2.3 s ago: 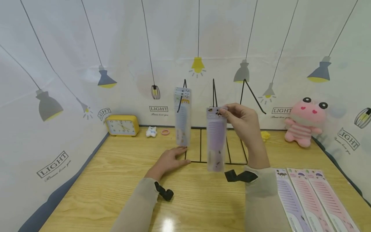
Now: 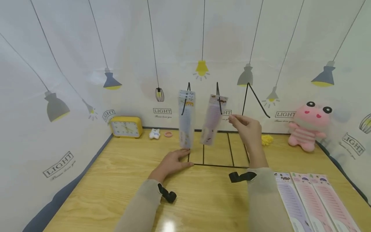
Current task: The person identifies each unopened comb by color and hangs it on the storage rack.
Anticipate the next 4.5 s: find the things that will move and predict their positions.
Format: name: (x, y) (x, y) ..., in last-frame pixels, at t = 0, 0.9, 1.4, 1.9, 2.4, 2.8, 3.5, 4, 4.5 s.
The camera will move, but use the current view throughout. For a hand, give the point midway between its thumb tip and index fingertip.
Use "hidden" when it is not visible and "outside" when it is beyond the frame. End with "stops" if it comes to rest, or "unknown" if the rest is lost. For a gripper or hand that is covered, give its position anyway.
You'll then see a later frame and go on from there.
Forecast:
packaged purple comb: (294, 207) (294, 207) (294, 206) (295, 204) (295, 199) (296, 198) (273, 199) (233, 175) (223, 141)
right hand: (228, 116) (275, 161) (280, 173) (285, 171) (290, 165) (294, 163) (269, 163) (228, 143) (226, 118)

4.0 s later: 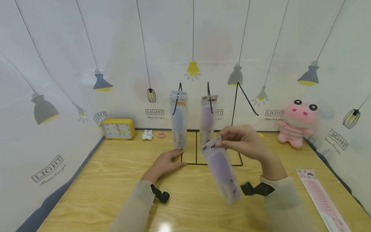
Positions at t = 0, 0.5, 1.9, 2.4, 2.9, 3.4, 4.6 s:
packaged purple comb: (223, 171) (213, 139) (207, 127) (211, 127) (210, 124) (207, 122) (207, 122)
right hand: (218, 142) (217, 117) (211, 123) (213, 118) (214, 118) (221, 123) (272, 166)

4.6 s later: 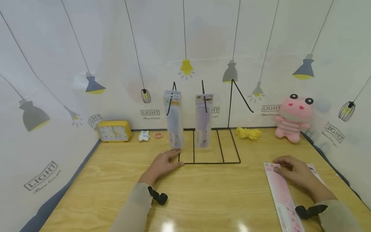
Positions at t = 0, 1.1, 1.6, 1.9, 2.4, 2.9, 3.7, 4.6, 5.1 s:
packaged pink comb: (284, 198) (281, 193) (262, 152) (260, 144) (256, 141) (256, 141) (237, 131) (237, 124) (236, 122)
right hand: (269, 162) (273, 151) (265, 124) (260, 110) (257, 111) (255, 113) (246, 123) (240, 119) (239, 118)

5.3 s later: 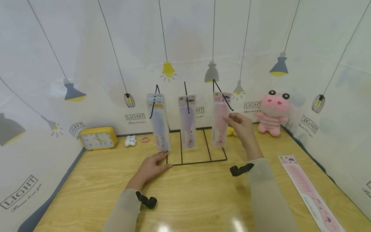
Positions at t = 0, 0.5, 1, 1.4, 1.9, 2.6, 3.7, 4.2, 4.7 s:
packaged pink comb: (308, 192) (308, 192) (308, 192) (308, 192) (305, 190) (306, 184) (237, 138) (230, 136) (221, 130)
right hand: (224, 116) (230, 117) (255, 132) (284, 149) (288, 159) (286, 149) (236, 117) (232, 117) (226, 117)

